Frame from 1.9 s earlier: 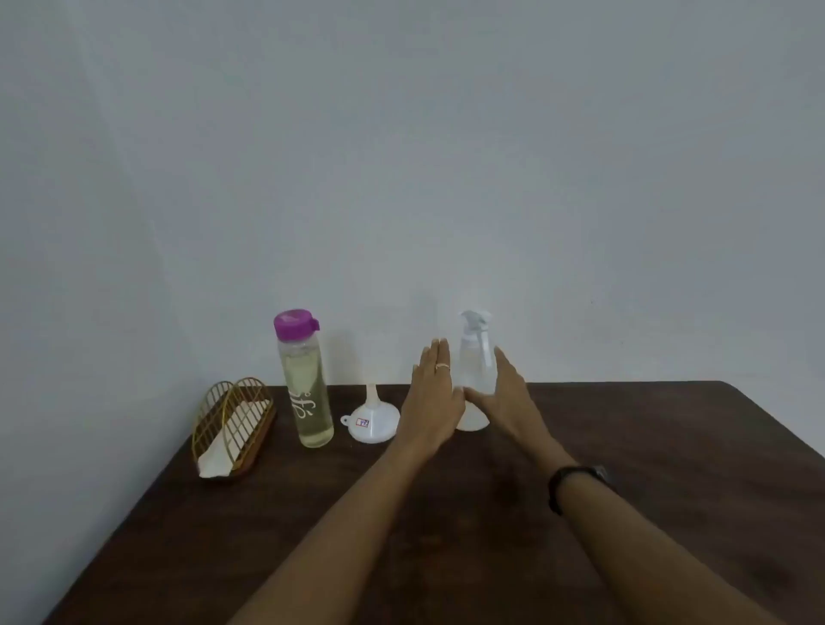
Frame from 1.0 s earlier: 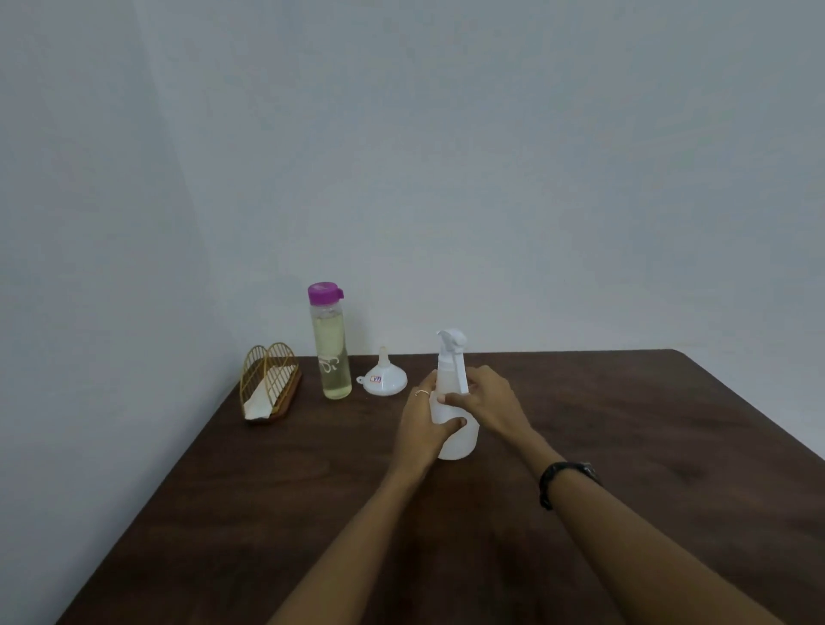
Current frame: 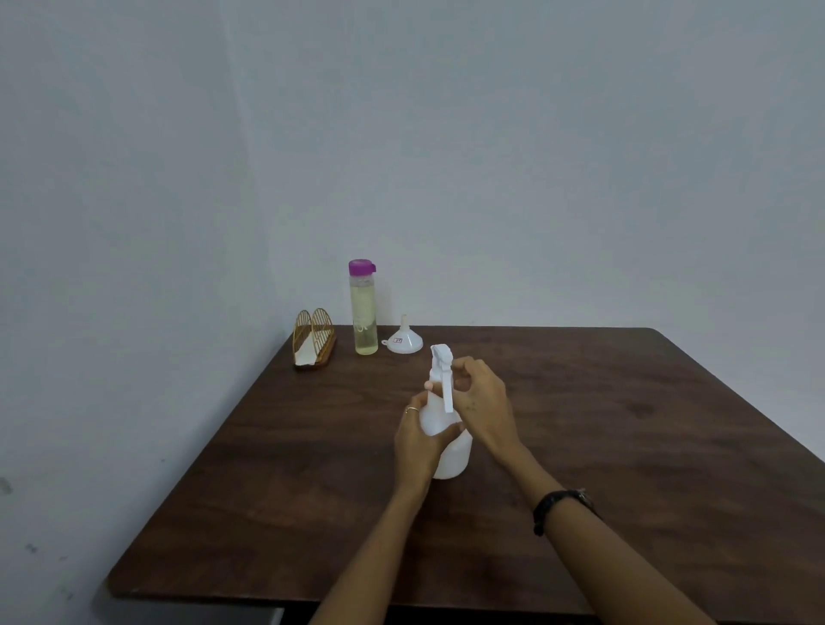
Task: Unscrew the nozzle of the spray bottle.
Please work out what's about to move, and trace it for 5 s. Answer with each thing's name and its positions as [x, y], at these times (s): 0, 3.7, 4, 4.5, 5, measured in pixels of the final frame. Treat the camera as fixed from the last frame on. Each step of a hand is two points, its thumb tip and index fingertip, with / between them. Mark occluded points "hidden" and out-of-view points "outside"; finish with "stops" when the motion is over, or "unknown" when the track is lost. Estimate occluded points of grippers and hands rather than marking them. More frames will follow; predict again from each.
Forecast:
white trigger spray nozzle with tube: [442, 362] hidden [440, 366] [490, 261] [551, 211]

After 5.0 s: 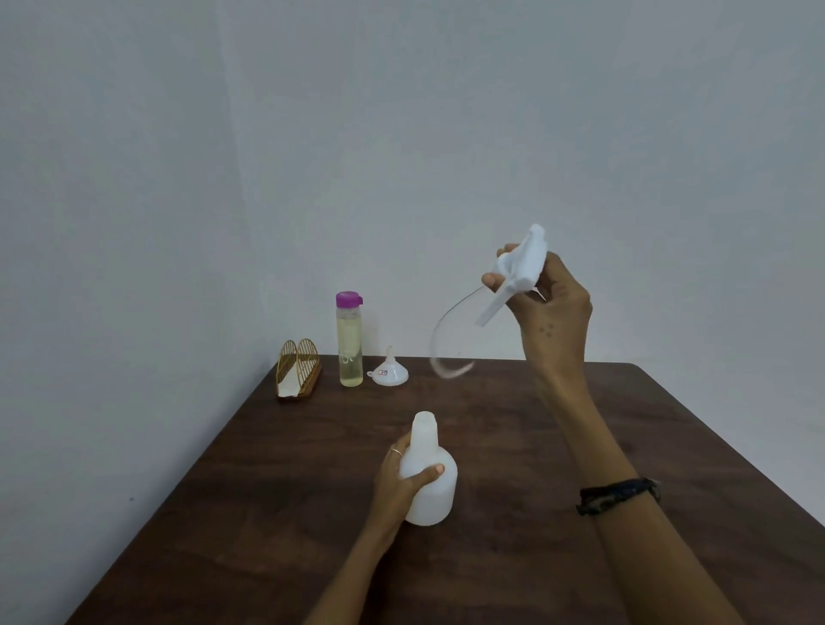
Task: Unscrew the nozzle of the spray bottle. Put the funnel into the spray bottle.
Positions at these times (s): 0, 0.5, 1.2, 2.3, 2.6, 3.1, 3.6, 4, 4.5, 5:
translucent white spray bottle body: [429, 478] [429, 478] [429, 477] [432, 473] [436, 468] [449, 458] stops
white trigger spray nozzle with tube: [525, 262] [512, 368] [515, 498] [533, 502] stops
left hand: [446, 462]/[418, 432] [441, 465]/[417, 433] [444, 462]/[414, 433] [444, 458]/[418, 430] [454, 453]/[423, 426] [452, 451]/[419, 417] [349, 452]/[352, 436] [369, 401]/[366, 382] [382, 386]/[379, 363] [377, 383]/[372, 367]
right hand: [488, 279]/[500, 259] [498, 370]/[502, 351] [508, 477]/[494, 466] [443, 493]/[452, 439] [426, 493]/[444, 437] [442, 468]/[487, 408] [366, 437]/[371, 416] [375, 393]/[399, 385] [382, 364]/[405, 353] [384, 358]/[396, 357]

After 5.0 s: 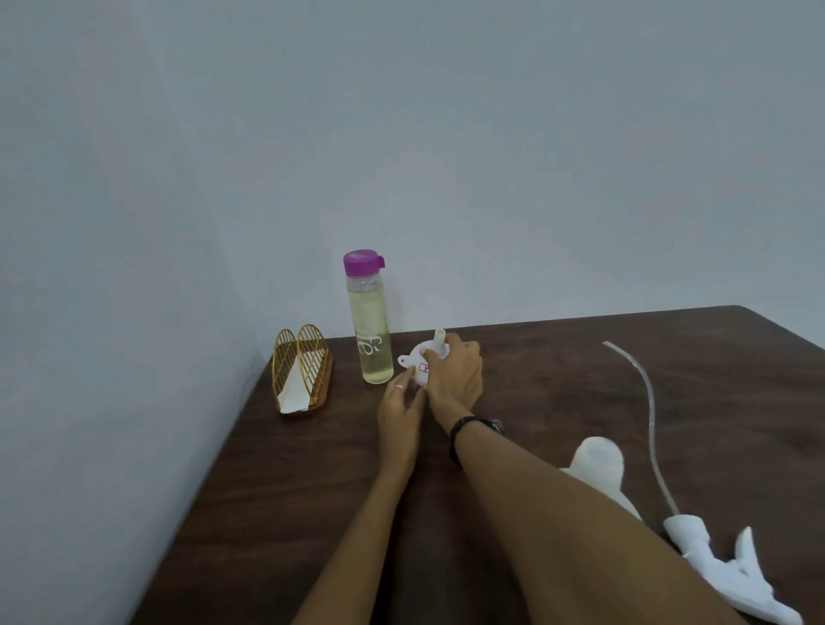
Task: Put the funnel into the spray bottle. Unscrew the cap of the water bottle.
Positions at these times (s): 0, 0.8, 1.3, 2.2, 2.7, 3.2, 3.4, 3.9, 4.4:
white plastic funnel: [427, 357] [485, 341] [605, 364] [597, 407] [605, 405] stops
clear water bottle with white lettering: [370, 327] [370, 327] [370, 327] [370, 327] [370, 327] [370, 327] [370, 327] [374, 325] [375, 345]
purple bottle cap: [362, 263] [362, 263] [362, 263] [362, 263] [362, 263] [362, 263] [362, 263] [362, 264] [363, 280]
left hand: [424, 384]/[411, 359] [479, 323]/[430, 315] [624, 387]/[560, 341] [614, 439]/[559, 388] [546, 467]/[487, 412] [377, 400]/[365, 380] [376, 408]/[352, 377] [388, 360]/[352, 344] [388, 388]/[365, 367]
right hand: [426, 344]/[441, 339] [486, 389]/[537, 296] [661, 397]/[638, 331] [644, 449]/[629, 386] [639, 469]/[670, 394] [379, 397]/[400, 366] [372, 391]/[412, 373] [367, 363]/[386, 348] [377, 388]/[380, 373]

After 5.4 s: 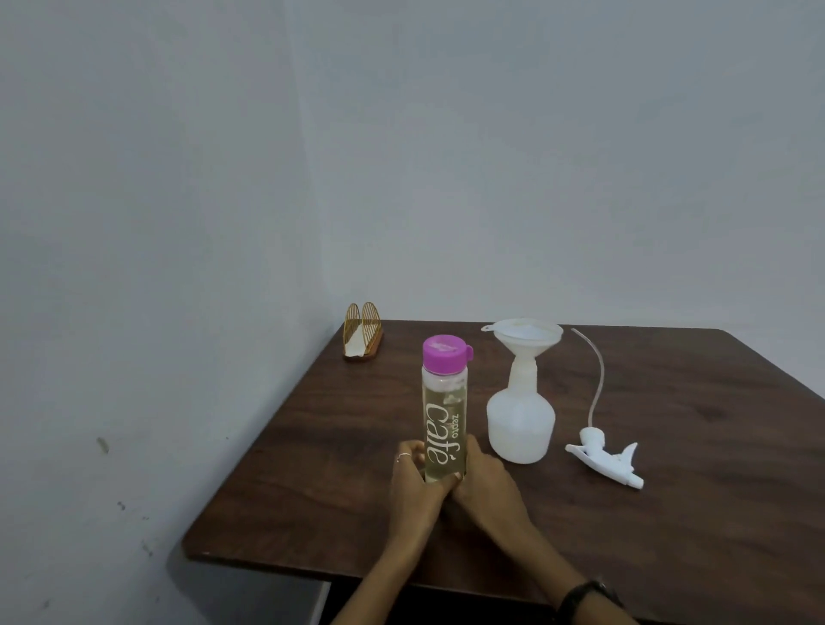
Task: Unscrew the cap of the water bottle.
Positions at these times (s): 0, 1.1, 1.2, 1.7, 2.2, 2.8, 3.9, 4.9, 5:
clear water bottle with white lettering: [445, 423] [456, 428] [457, 428] [464, 431] stops
purple bottle cap: [446, 353] [457, 354] [455, 353] [465, 356] [462, 360] [463, 360] [464, 356] stops
left hand: [461, 474]/[434, 448] [495, 451]/[465, 418] [492, 450]/[462, 416] [494, 456]/[466, 427] stops
right hand: [433, 468]/[447, 455] [431, 347]/[451, 335] [424, 351]/[440, 339] [435, 368]/[468, 331] [465, 370]/[449, 331] [450, 380]/[472, 327] [445, 361]/[475, 327] [435, 366]/[464, 313] [437, 368]/[464, 310]

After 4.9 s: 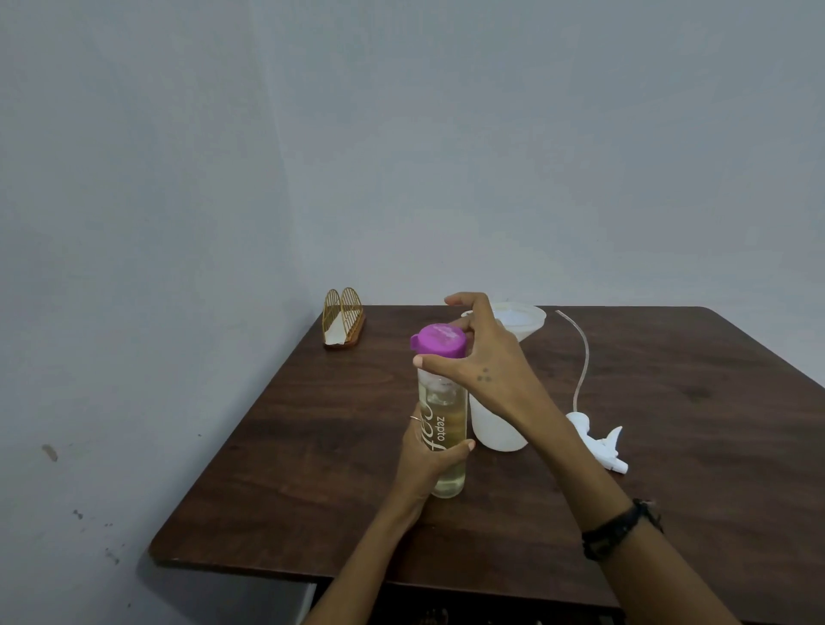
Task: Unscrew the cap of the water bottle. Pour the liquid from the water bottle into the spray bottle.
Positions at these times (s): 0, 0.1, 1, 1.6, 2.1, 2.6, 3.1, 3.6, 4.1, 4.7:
white plastic funnel: [518, 320] [518, 320] [518, 320] [518, 320] [518, 320] [518, 320] [518, 320] [521, 318] [473, 320] [465, 321]
clear water bottle with white lettering: [443, 425] [442, 424] [443, 417] [439, 415] [439, 414] [444, 419] [542, 396] [582, 376] [564, 370] [558, 364]
purple bottle cap: [441, 341] [440, 339] [490, 338] [541, 464] stops
left hand: [475, 449]/[451, 418] [474, 448]/[450, 416] [477, 448]/[448, 414] [473, 447]/[447, 417] [472, 447]/[450, 415] [451, 467]/[448, 435] [525, 368]/[494, 335] [529, 344]/[521, 340] [478, 347]/[477, 336] [478, 343]/[474, 329]
right hand: [411, 357]/[443, 300] [413, 360]/[442, 296] [470, 344]/[477, 306] [525, 478]/[548, 460] [510, 459]/[526, 424] [424, 447]/[446, 399] [513, 416]/[536, 368] [551, 391]/[572, 349] [540, 388]/[549, 339] [545, 381]/[539, 320]

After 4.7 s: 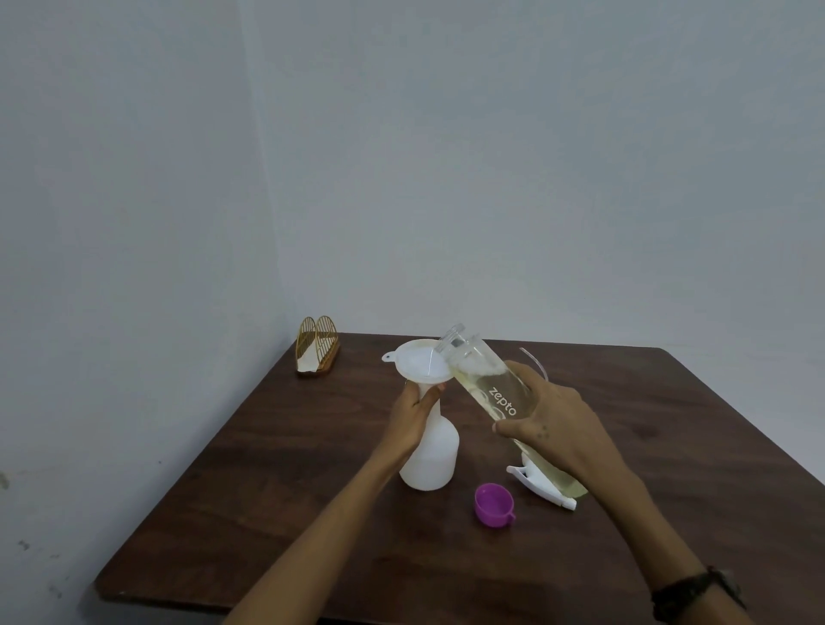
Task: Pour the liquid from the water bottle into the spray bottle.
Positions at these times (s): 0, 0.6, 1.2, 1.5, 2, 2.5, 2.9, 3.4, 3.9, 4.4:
right hand: [495, 422]/[492, 363] [496, 404]/[486, 346] [495, 399]/[489, 344] [495, 401]/[491, 342] [499, 407]/[494, 348] [500, 406]/[495, 347] [504, 407]/[497, 357] [505, 408]/[502, 362] [506, 408]/[499, 347] [505, 406]/[498, 351]

